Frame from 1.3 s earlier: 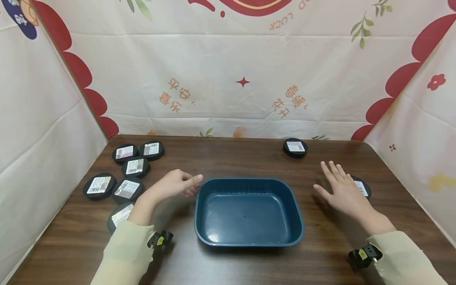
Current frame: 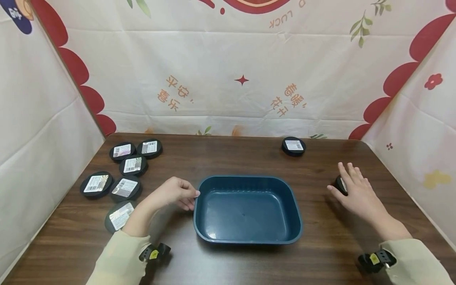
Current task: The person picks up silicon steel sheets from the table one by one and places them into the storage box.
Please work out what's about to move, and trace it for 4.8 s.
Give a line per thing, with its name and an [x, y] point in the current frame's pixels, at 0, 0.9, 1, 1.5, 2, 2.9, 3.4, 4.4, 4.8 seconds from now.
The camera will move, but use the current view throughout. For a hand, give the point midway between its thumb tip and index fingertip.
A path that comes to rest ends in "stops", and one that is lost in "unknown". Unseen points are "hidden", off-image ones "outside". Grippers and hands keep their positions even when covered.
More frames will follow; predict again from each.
right hand: [341, 174] [354, 177] [356, 177] [361, 180] [368, 181] [365, 186] [362, 186] [361, 187] [358, 187]

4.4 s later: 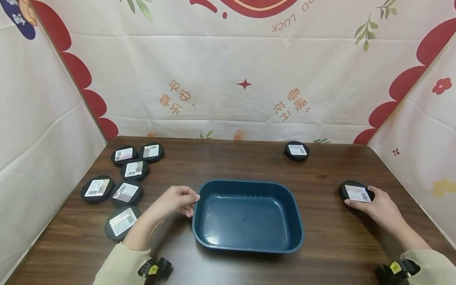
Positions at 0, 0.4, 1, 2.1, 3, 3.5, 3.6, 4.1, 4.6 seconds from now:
black round disc with white label: [356, 193] [354, 193] [348, 190] [327, 186] [302, 196] [291, 202] [288, 204] [276, 213] [270, 215]
right hand: [367, 193] [363, 194] [356, 188] [333, 184] [307, 196] [297, 202] [295, 204] [281, 212] [277, 214]

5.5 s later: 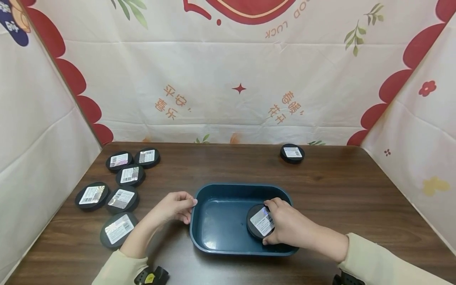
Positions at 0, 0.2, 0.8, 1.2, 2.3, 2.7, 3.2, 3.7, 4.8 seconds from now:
right hand: [271, 222] [270, 223] [268, 223] [267, 224] [266, 222] [266, 213] [271, 208] [278, 198] [294, 187]

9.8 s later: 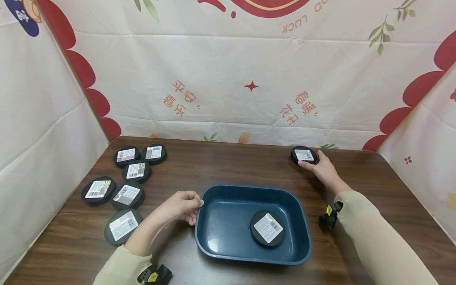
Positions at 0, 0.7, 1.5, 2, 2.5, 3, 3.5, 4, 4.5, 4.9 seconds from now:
black round disc with white label: [304, 156] [303, 155] [303, 157] [304, 162] [308, 165] [311, 164] [312, 164] [311, 166] [310, 169] [307, 173]
right hand: [317, 155] [313, 153] [313, 156] [313, 163] [317, 165] [320, 164] [320, 163] [319, 165] [317, 167] [315, 173]

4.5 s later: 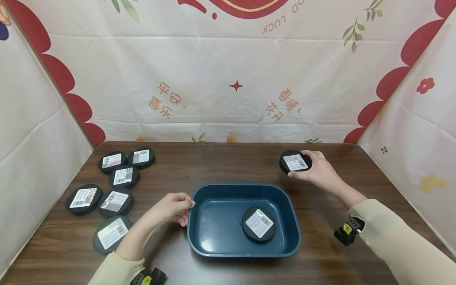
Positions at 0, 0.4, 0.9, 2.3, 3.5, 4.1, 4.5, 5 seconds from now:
black round disc with white label: [295, 163] [293, 167] [284, 178] [262, 215] [259, 220] stops
right hand: [302, 161] [300, 167] [292, 178] [270, 215] [267, 221] [268, 222] [273, 218] [293, 202]

